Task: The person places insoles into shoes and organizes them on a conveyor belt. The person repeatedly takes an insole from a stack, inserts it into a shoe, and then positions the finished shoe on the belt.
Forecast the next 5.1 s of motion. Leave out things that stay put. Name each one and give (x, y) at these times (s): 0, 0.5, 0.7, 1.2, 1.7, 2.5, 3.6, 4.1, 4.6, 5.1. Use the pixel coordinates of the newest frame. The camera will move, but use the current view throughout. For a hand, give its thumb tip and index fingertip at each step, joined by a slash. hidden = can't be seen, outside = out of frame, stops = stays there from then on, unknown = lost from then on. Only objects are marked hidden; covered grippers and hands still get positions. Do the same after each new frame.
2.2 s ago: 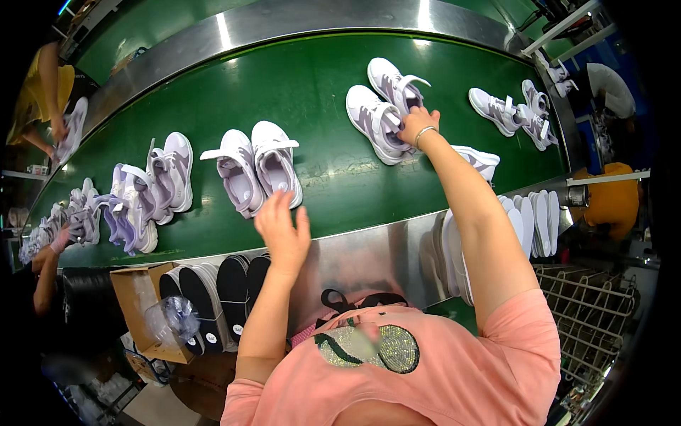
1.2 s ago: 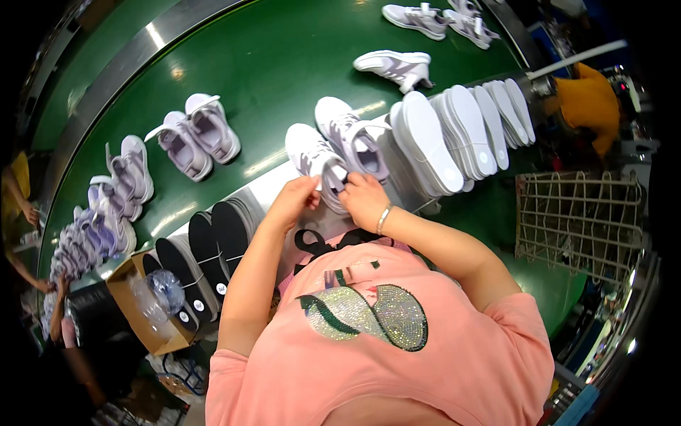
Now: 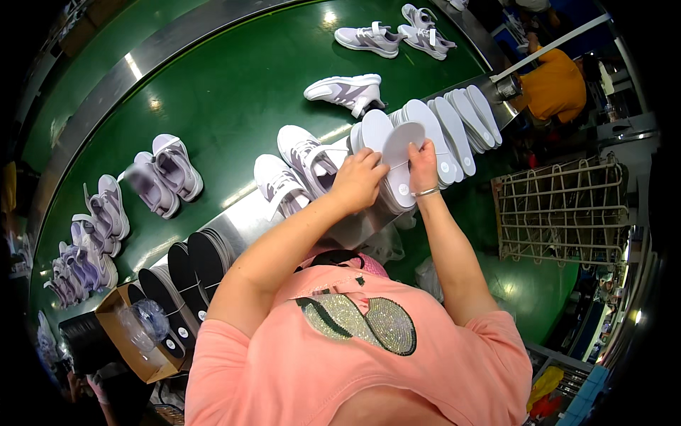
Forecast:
white and lilac sneaker: (282, 186) (282, 186) (282, 186) (290, 186) (295, 197) (298, 189) (307, 187) (297, 182) stops
white and lilac sneaker: (309, 158) (309, 158) (309, 158) (309, 158) (309, 158) (309, 158) (309, 158) (309, 158) (338, 150) (331, 148)
white insole: (402, 160) (364, 164) (323, 168) (324, 214) (311, 210) hidden (314, 201) (314, 201) (314, 201) hidden
left hand: (375, 182)/(386, 168) (354, 140)/(357, 138) (310, 163)/(319, 160) (316, 186)/(311, 177) (300, 169)/(298, 171) (292, 174)/(294, 172) (303, 166)/(306, 166) (313, 204)/(305, 190) (132, 285)/(111, 296) (417, 147)/(419, 124)
right hand: (408, 144)/(414, 141) (371, 158)/(382, 137) (334, 201)/(347, 169) (356, 224)/(359, 222) (333, 222)/(336, 204) (291, 203)/(292, 200) (312, 181)/(315, 189) (334, 201)/(334, 203) (369, 190)/(364, 182) (449, 121)/(454, 114)

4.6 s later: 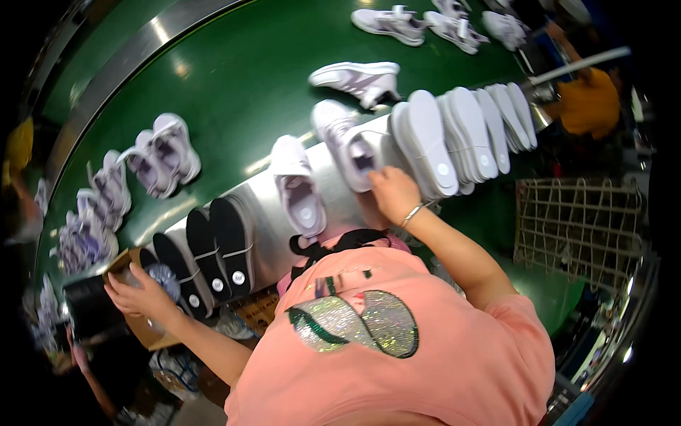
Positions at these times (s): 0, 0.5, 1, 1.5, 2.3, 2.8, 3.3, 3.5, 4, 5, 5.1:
white and lilac sneaker: (347, 145) (341, 141) (341, 141) (341, 141) (356, 157) (360, 156) (364, 155) (365, 156) (370, 153) (385, 159) (385, 159)
white insole: (473, 130) (467, 126) (504, 114) (420, 110) (375, 164) (377, 164) (380, 164) (382, 164) (385, 164) hidden hidden
left hand: (128, 266)/(108, 276) (434, 150)/(440, 125) (449, 144)/(463, 130) (418, 104)/(419, 106) (368, 146)/(360, 137) (367, 142)/(364, 136) (365, 138)/(362, 134) (366, 137)/(362, 134) (367, 137)/(363, 133) (404, 150)/(389, 130) (406, 166)/(403, 160)
right hand: (377, 188)/(374, 179) (474, 123)/(481, 117) (514, 114)/(522, 109) (421, 153)/(439, 130) (381, 177)/(387, 177) (389, 177)/(389, 170) (384, 178)/(384, 175) (379, 168)/(382, 164) (396, 187)/(396, 179) (422, 152)/(417, 158) (414, 166)/(409, 169)

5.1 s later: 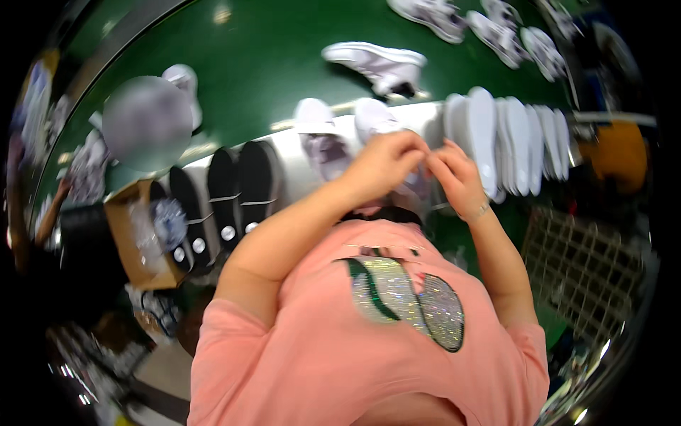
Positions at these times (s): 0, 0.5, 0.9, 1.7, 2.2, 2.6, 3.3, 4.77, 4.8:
white and lilac sneaker: (322, 140) (322, 140) (313, 129) (257, 71) stops
white and lilac sneaker: (381, 128) (389, 141) (357, 125) (293, 66) stops
white and lilac sneaker: (377, 66) (377, 66) (377, 66) (395, 34) (370, 64) (353, 144) (346, 123) stops
white and lilac sneaker: (428, 15) (428, 15) (428, 15) (424, 17) (429, 56) (402, 123) (410, 127) stops
left hand: (423, 160)/(422, 153) (131, 230)/(119, 231) (363, 153)/(340, 116) (342, 135)/(334, 112) (354, 105)/(337, 90) (349, 164)/(339, 138) (480, 129)/(492, 125) (504, 137)/(519, 136) (503, 136)/(519, 135)
right hand: (432, 164)/(426, 165) (408, 189)/(406, 180) (374, 182)/(375, 173) (429, 41)/(428, 39) (402, 75)/(406, 62) (395, 172)/(401, 171) (487, 150)/(488, 147) (522, 165)/(520, 160) (520, 164)/(518, 159)

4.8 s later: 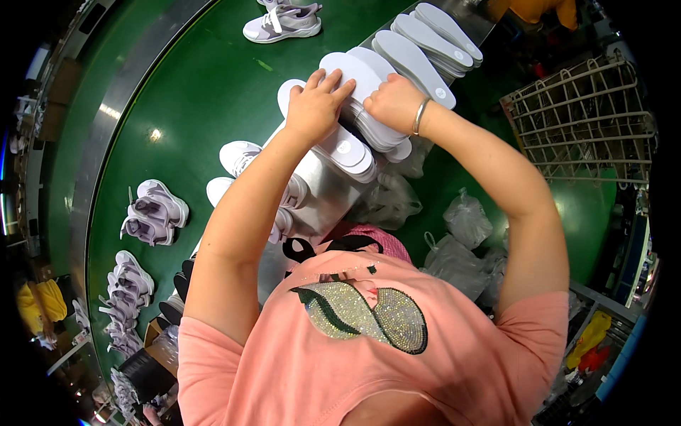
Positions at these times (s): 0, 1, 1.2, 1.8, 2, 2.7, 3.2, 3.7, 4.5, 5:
white and lilac sneaker: (234, 201) (234, 201) (234, 201) (234, 201) (234, 201) (273, 180) (285, 177) (273, 178) (279, 174) (280, 174)
white insole: hidden hidden hidden (344, 129) (344, 129) (334, 96) (303, 124) (277, 185) hidden hidden
white elastic band: (362, 104) (441, 217) hidden hidden hidden hidden hidden hidden hidden hidden
left hand: (336, 102)/(352, 83) (342, 86)/(357, 73) (346, 92)/(358, 72) (332, 91)/(331, 64) (243, 150)/(231, 130) (286, 194)/(258, 185) (259, 164)/(259, 164) (247, 160)/(251, 162) (248, 156)/(254, 159) (254, 156)/(260, 160)
right hand: (380, 107)/(375, 105) (424, 211)/(430, 215) (368, 235)/(373, 238) (367, 225)/(362, 222) (377, 219)/(370, 217) (334, 112)/(344, 92) (323, 146)/(329, 133) (286, 200)/(287, 187) (299, 190)/(301, 185) (307, 195)/(307, 186)

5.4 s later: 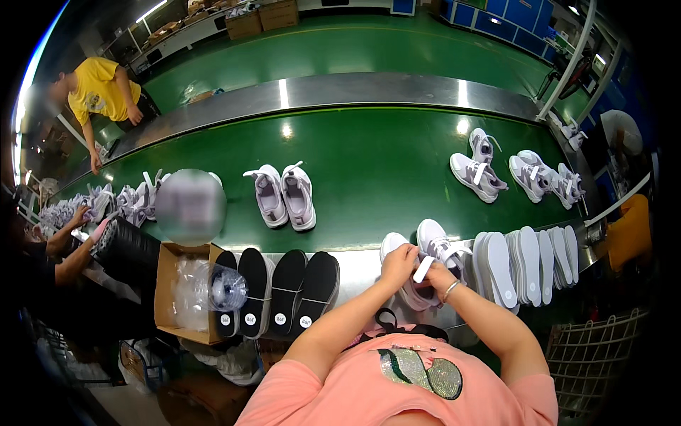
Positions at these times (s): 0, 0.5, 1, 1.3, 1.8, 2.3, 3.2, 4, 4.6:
white and lilac sneaker: (405, 272) (396, 271) (394, 260) stops
white and lilac sneaker: (438, 248) (438, 248) (438, 253) (436, 252) (430, 253) (441, 271) (436, 275) stops
white insole: hidden (528, 256) (528, 256) (528, 256) (531, 251) (482, 288) hidden (447, 287) (451, 296)
left hand: (417, 248)/(414, 250) (390, 229)/(392, 233) (307, 265)/(309, 259) (206, 264)/(180, 257) (444, 265)/(448, 236) (445, 252)/(439, 243) (448, 261)/(442, 253) (446, 260)/(440, 253) (447, 259)/(443, 258)
right hand: (415, 264)/(412, 266) (435, 264)/(430, 273) (451, 285)/(454, 280) (448, 288)/(450, 277) (523, 261)/(537, 256) (479, 283)/(479, 292) (444, 293)/(447, 291) (454, 307)/(455, 305) (451, 274)/(448, 282)

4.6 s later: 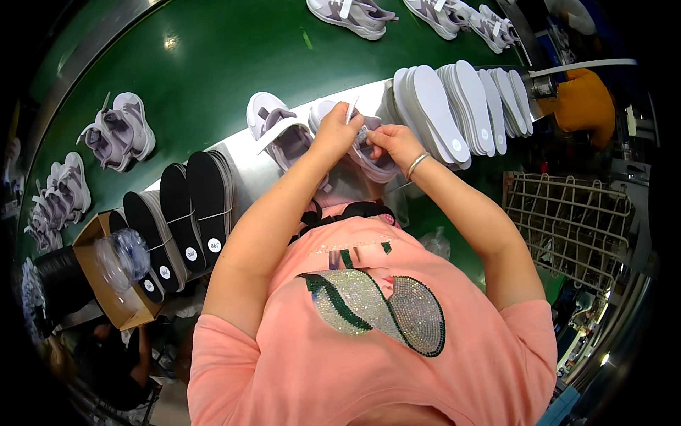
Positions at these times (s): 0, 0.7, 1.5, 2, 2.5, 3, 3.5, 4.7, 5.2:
white and lilac sneaker: (281, 134) (281, 134) (263, 137) (185, 62) (180, 78) stops
white and lilac sneaker: (355, 141) (320, 126) (313, 138) (232, 57) (215, 59) stops
white and lilac sneaker: (349, 14) (349, 14) (349, 14) (342, 5) outside (314, 36) (331, 100) (336, 118) (337, 119)
white and lilac sneaker: outside outside outside outside outside (352, 22) (375, 87) (379, 95) (379, 95)
white insole: (377, 163) (352, 161) (324, 160) hidden hidden hidden hidden hidden hidden
white insole: hidden hidden hidden hidden hidden hidden (455, 106) (352, 125) (355, 129)
left hand: (359, 115)/(354, 115) (379, 121)/(355, 87) (281, 166)/(244, 136) (221, 67)/(192, 48) (309, 140)/(303, 125) (280, 88)/(275, 83) (361, 126)/(328, 95) (343, 98)/(345, 98) (341, 98)/(343, 97)
right hand: (370, 134)/(369, 144) (396, 135)/(391, 141) (334, 163)/(335, 151) (378, 33)/(374, 18) (331, 7)/outside (320, 58)/(320, 55) (387, 148)/(379, 131) (359, 139)/(362, 135) (376, 147)/(372, 140)

